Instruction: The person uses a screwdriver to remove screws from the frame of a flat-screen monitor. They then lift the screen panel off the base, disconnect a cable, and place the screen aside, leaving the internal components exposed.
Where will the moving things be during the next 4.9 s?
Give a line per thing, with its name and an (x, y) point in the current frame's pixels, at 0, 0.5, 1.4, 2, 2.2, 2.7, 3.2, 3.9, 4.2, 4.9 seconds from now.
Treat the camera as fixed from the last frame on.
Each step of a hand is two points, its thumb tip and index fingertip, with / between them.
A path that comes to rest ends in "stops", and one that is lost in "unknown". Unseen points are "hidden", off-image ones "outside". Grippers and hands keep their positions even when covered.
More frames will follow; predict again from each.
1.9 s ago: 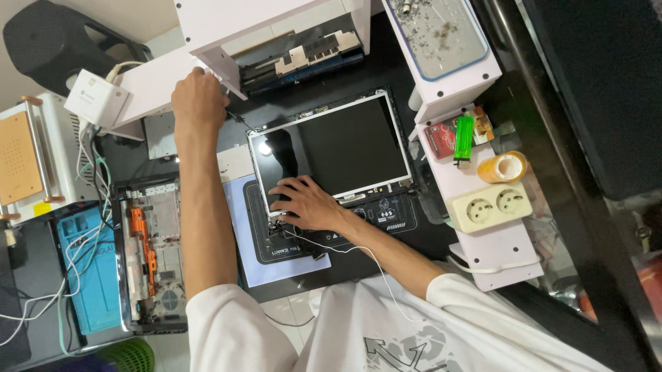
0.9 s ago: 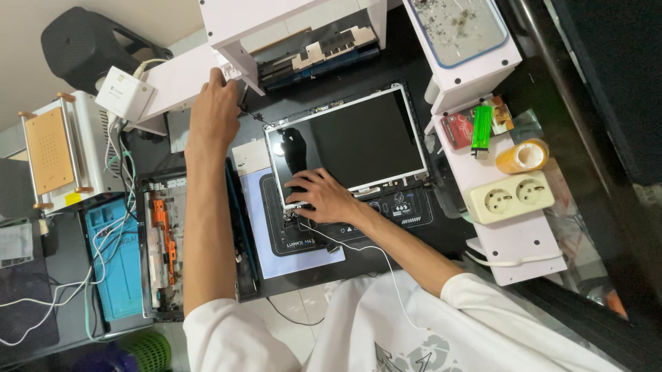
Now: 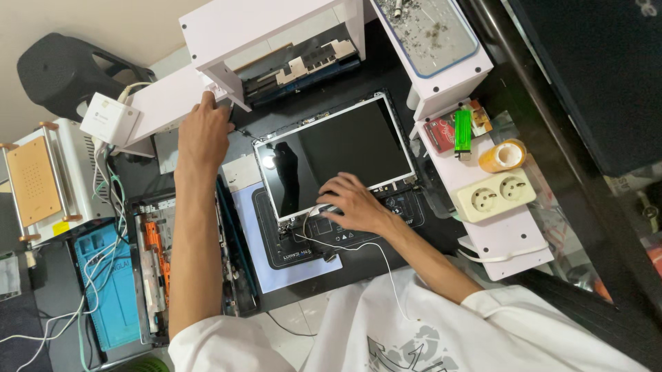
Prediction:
thin black screwdriver: (238, 130) (237, 131) (254, 177) (318, 207) (325, 206) (319, 193) (279, 192) (260, 184) (259, 184) (370, 184)
left hand: (232, 128)/(223, 120) (227, 129)/(225, 119) (246, 179)/(243, 178) (293, 215)/(293, 215) (309, 210)/(308, 209) (291, 210)/(292, 210) (270, 213)/(265, 205) (256, 205)/(260, 202) (255, 199)/(256, 195) (362, 174)/(356, 177)
right hand: (324, 218)/(321, 204) (345, 216)/(336, 191) (350, 195)/(348, 168) (357, 187)/(354, 183) (347, 196)/(342, 191) (358, 185)/(353, 167) (395, 176)/(405, 152) (415, 181)/(405, 156) (410, 183)/(403, 157) (402, 193)/(413, 180)

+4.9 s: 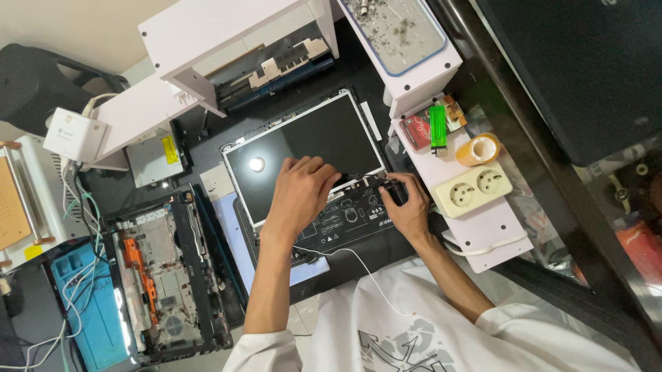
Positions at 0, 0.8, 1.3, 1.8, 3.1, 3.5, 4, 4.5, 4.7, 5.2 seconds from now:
thin black screwdriver: (346, 183) (363, 177) (378, 176) hidden hidden hidden hidden hidden hidden hidden
left hand: (337, 174)/(332, 177) (350, 172)/(350, 173) (362, 174)/(367, 170) (374, 164)/(375, 163) (387, 165)/(387, 160) (386, 171)/(388, 159) (384, 166)/(385, 155) (380, 170)/(382, 160) (387, 175)/(388, 168) (377, 170)/(378, 163)

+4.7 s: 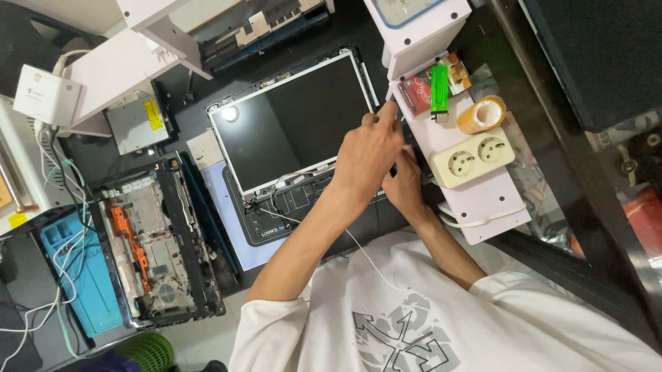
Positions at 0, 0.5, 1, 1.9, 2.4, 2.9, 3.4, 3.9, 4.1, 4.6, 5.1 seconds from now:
thin black screwdriver: hidden hidden hidden hidden hidden hidden (333, 160) (327, 165) (320, 172) (331, 170) (355, 152)
left hand: (381, 142)/(383, 134) (371, 136)/(371, 128) (376, 140)/(379, 121) (367, 134)/(368, 127) (365, 136)/(364, 130) (347, 144)/(349, 137) (326, 153)/(317, 155) (314, 165)/(306, 167) (312, 171)/(304, 171) (320, 167)/(311, 170) (348, 150)/(337, 153)
right hand: (376, 165)/(383, 148) (378, 163)/(382, 148) (374, 164)/(380, 149) (378, 163)/(381, 153) (376, 161)/(381, 151) (371, 161)/(376, 148) (371, 160)/(374, 151) (375, 159)/(373, 154) (369, 160)/(363, 154) (365, 169)/(363, 150) (380, 165)/(388, 150)

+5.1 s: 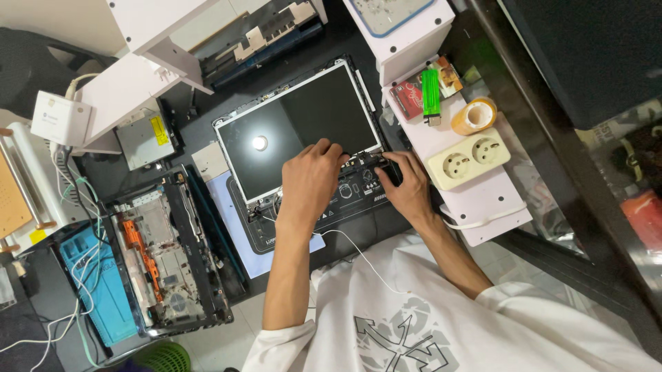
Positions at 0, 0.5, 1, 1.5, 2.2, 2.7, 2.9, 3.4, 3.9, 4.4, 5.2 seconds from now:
left hand: (345, 156)/(335, 160) (350, 155)/(341, 156) (376, 140)/(378, 136) (386, 144)/(387, 139) (381, 144)/(383, 137) (379, 137)/(379, 134) (381, 138)/(380, 141) (385, 142)/(386, 138) (386, 145)/(392, 129) (387, 143)/(389, 141) (384, 143)/(386, 138)

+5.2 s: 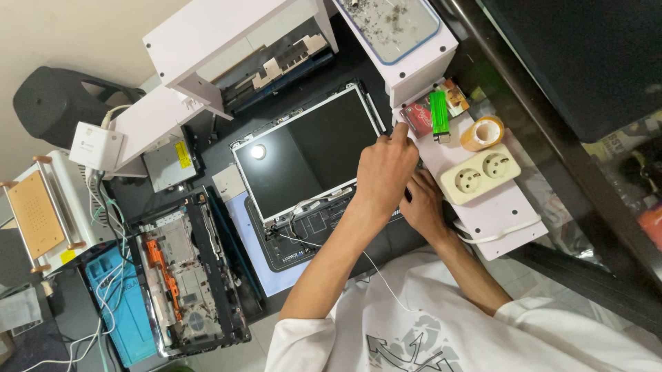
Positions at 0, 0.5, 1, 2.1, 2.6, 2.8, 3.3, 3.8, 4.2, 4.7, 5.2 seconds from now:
thin black screwdriver: hidden hidden hidden hidden hidden hidden hidden (344, 183) (341, 195) (318, 204) (307, 196)
left hand: (396, 160)/(397, 155) (400, 160)/(401, 157) (393, 156)/(394, 151) (374, 164)/(377, 156) (372, 165)/(376, 158) (372, 162)/(374, 154) (361, 168)/(364, 159) (333, 178)/(327, 179) (315, 201)/(313, 202) (315, 217)/(313, 216) (289, 205)/(285, 205)
right hand: (397, 188)/(399, 174) (395, 192)/(398, 173) (397, 187)/(399, 176) (395, 186)/(398, 169) (394, 185)/(399, 171) (395, 185)/(399, 171) (394, 185)/(398, 170) (391, 185)/(397, 167) (385, 185)/(382, 181) (352, 209)/(339, 197) (371, 189)/(370, 168)

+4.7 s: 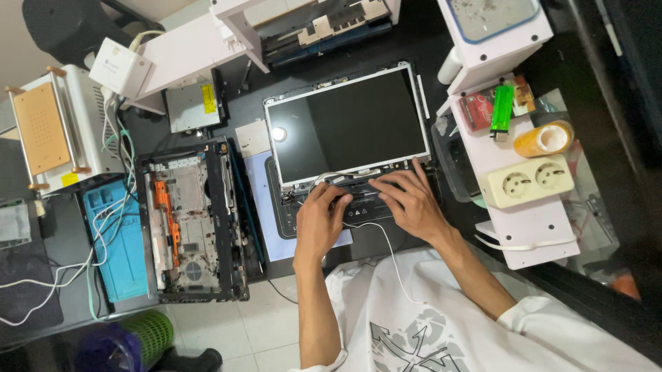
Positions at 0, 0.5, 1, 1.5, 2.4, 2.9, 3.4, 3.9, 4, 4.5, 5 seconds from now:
thin black screwdriver: (354, 183) (345, 173) (385, 69) (390, 46) hidden hidden hidden hidden hidden hidden hidden
left hand: (349, 195)/(345, 195) (325, 178)/(319, 177) (377, 63)/(369, 67) (380, 39)/(371, 42) (404, 15)/(405, 18) (396, 24)/(406, 17) (394, 26)/(402, 13) (385, 30)/(389, 26) (390, 38)/(384, 29) (384, 40)/(389, 32) (388, 32)/(388, 30)
right hand: (384, 195)/(373, 180) (410, 178)/(416, 155) (427, 173)/(430, 158) (433, 172)/(431, 160) (433, 173)/(430, 164) stops

